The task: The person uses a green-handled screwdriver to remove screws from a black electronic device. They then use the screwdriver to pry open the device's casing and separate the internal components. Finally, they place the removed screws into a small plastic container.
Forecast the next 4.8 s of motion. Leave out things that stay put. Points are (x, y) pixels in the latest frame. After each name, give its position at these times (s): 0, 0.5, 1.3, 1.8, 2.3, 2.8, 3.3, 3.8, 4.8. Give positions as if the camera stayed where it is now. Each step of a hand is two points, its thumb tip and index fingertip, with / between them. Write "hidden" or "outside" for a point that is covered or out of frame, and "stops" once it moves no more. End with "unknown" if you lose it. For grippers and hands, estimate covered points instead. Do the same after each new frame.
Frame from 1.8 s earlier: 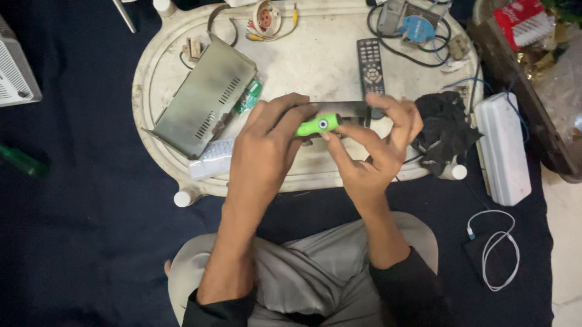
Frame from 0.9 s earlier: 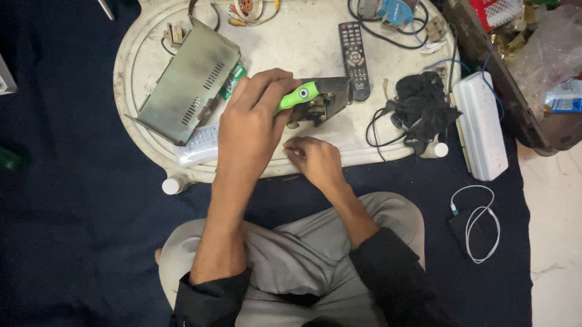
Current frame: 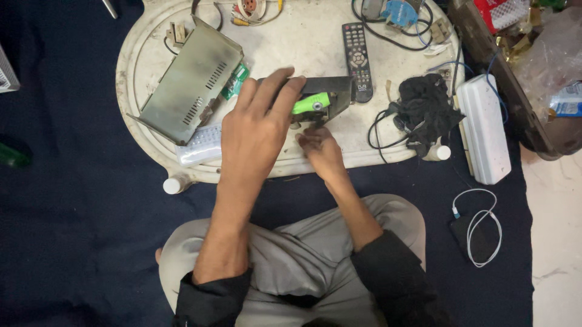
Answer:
green-handled screwdriver: (309, 104) (284, 102) (226, 103) (237, 107) (259, 81) (260, 88) (277, 84) (279, 82) (325, 98)
black set-top box chassis with circuit board: (320, 98) (306, 86) (293, 97) (303, 90) (312, 93) (304, 109) (305, 116) (302, 117) (296, 120)
black front panel with green circuit strip: (352, 91) (338, 64) (294, 130) (307, 127) (344, 118) (332, 123) (325, 127) (323, 128) (324, 137)
left hand: (291, 105)/(298, 78) (279, 86)/(276, 64) (240, 110)/(231, 106) (245, 105)/(229, 100) (267, 103)/(267, 80) (284, 108)/(269, 79) (297, 105)/(286, 75) (296, 106)/(287, 73) (324, 116)/(320, 97)
right hand: (300, 138)/(306, 135) (314, 125)/(343, 107) (329, 122)/(345, 99) (331, 112)/(350, 89) (319, 121)/(346, 79) (307, 128)/(326, 94) (303, 131)/(323, 101) (302, 132)/(320, 102) (306, 141)/(314, 122)

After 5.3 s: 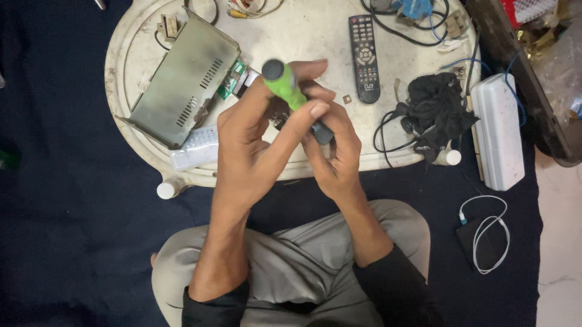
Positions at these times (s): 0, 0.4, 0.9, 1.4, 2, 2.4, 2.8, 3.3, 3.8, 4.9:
green-handled screwdriver: (288, 90) (282, 94) (298, 88) (284, 82) (274, 85) (248, 70) (233, 65) (233, 54) (288, 79) (281, 92)
black set-top box chassis with circuit board: (289, 116) (294, 115) (295, 115) (298, 117) (303, 118) (300, 105) (293, 101) (291, 105) (298, 102) (290, 103)
black front panel with green circuit strip: (322, 133) (324, 130) (324, 129) (323, 128) (330, 130) (328, 122) (333, 118) (326, 123) (334, 112) (326, 114)
left hand: (318, 109)/(315, 75) (315, 110)/(292, 93) (312, 114)/(305, 80) (297, 112)/(296, 80) (301, 108)/(291, 83) (285, 91)/(269, 63) (269, 75)/(253, 60) (264, 65)/(258, 44) (309, 102)/(307, 85) (297, 101)/(289, 91)
right hand: (306, 133)/(316, 108) (306, 133)/(320, 104) (303, 136)/(323, 100) (304, 133)/(320, 100) (310, 132)/(325, 105) (310, 124)/(323, 102) (313, 120)/(327, 105) (311, 118)/(320, 110) (320, 112)/(323, 104) (309, 125)/(328, 83)

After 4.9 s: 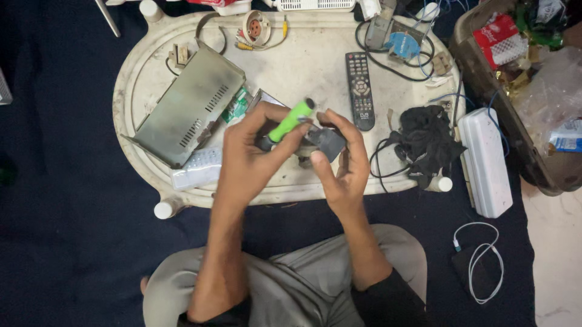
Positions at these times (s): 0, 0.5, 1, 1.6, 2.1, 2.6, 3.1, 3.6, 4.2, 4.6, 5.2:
green-handled screwdriver: (289, 124) (278, 156) (284, 158) (260, 153) (289, 136) (285, 119) (292, 111) (287, 112) (219, 104) (218, 121) (229, 136)
black set-top box chassis with circuit board: (296, 134) (296, 123) (300, 115) (301, 116) (298, 117) (288, 105) (286, 111) (293, 123) (285, 112) (283, 118) (285, 125)
black front panel with green circuit strip: (330, 144) (334, 139) (335, 133) (335, 137) (334, 137) (339, 140) (339, 145) (342, 149) (333, 150) (325, 151) (315, 160)
left hand: (304, 131)/(296, 123) (283, 174)/(279, 166) (284, 174)/(280, 167) (272, 166)/(265, 164) (303, 139)/(298, 117) (286, 132)/(291, 92) (288, 120)/(282, 102) (285, 119)/(278, 94) (234, 99)/(219, 97) (229, 116)/(235, 124) (240, 129)/(245, 136)
right hand: (314, 155)/(331, 117) (305, 146)/(322, 122) (304, 145)/(321, 129) (305, 149)/(319, 132) (305, 152)/(316, 137) (306, 153)/(319, 132) (304, 158)/(312, 137) (305, 155)/(315, 137) (316, 153)/(333, 123) (323, 151)/(322, 130) (321, 159)/(315, 153)

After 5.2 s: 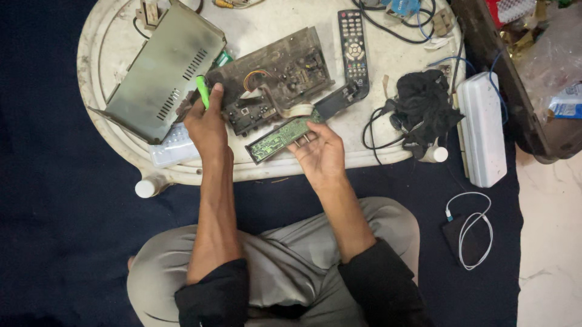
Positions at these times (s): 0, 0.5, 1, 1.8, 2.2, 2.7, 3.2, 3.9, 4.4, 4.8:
green-handled screwdriver: (204, 94) (211, 98) (243, 72) (289, 103) (275, 101) (279, 103) (285, 104) (272, 94) (280, 101) (289, 106)
black front panel with green circuit strip: (305, 123) (303, 123) (298, 120) (300, 126) (296, 132) (295, 133) (296, 126) (294, 133) (293, 132) (300, 129)
left hand: (217, 85)/(224, 94) (219, 93)/(210, 93) (255, 91)/(257, 77) (298, 115)/(294, 99) (284, 113)/(280, 102) (284, 117)/(284, 103) (287, 115)/(282, 99) (279, 108)/(275, 80) (284, 114)/(281, 91) (287, 121)/(294, 98)
right hand: (312, 122)/(304, 115) (317, 122)/(308, 116) (306, 126)/(304, 119) (295, 136)/(297, 146) (301, 128)/(302, 117) (302, 130)/(298, 116) (294, 134)/(291, 111) (303, 136)/(289, 116) (294, 133)/(290, 117) (292, 136)/(294, 121)

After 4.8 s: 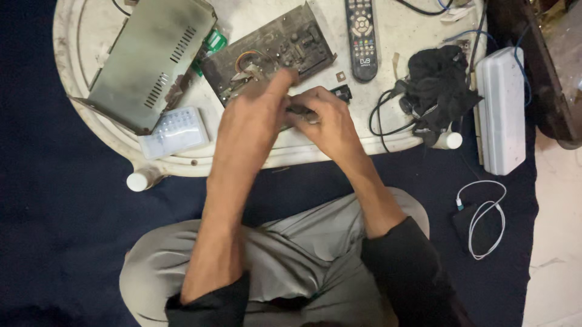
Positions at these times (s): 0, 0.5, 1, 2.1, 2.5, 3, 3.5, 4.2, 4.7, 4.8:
green-handled screwdriver: (286, 85) (299, 92) hidden hidden hidden hidden hidden (294, 96) hidden hidden
black front panel with green circuit strip: (300, 111) (310, 107) (315, 108) (314, 109) (314, 109) (314, 108) (315, 108) (313, 110) (317, 106) (317, 107)
left hand: (285, 102)/(292, 77) (307, 100)/(297, 82) (310, 106)/(299, 95) (306, 104)/(295, 93) (305, 102)/(294, 91) (305, 103)/(292, 92) (303, 102)/(292, 91) (305, 97)/(291, 78) (295, 108)/(294, 98) (295, 108)/(294, 96)
right hand: (292, 118)/(294, 102) (299, 116)/(300, 102) (303, 116)/(301, 100) (302, 115)/(302, 104) (300, 115)/(301, 105) (299, 115)/(301, 103) (299, 114)/(300, 107) (299, 115)/(299, 108) (299, 115)/(303, 111) (300, 116)/(303, 112)

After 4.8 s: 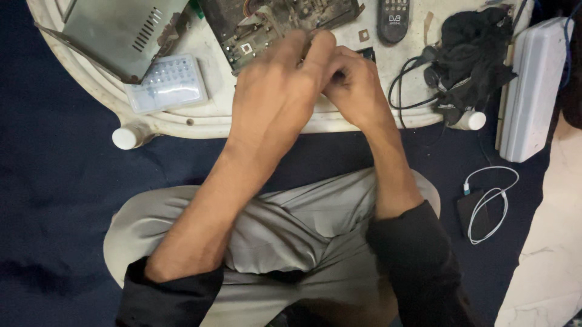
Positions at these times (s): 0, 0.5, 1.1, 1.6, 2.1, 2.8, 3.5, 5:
green-handled screwdriver: hidden hidden hidden hidden hidden (318, 58) (306, 53) hidden
left hand: (318, 67)/(319, 53) (313, 64)/(316, 43) (314, 72)/(323, 36) (329, 57)/(311, 43) (328, 61)/(321, 39) (323, 72)/(325, 47) (322, 54)/(307, 31) (327, 67)/(326, 42)
right hand: (317, 81)/(321, 78) (312, 77)/(316, 68) (315, 78)/(319, 71) (313, 74)/(317, 72) (314, 78)/(313, 65) (312, 80)/(315, 73) (311, 79)/(309, 68) (313, 78)/(312, 64)

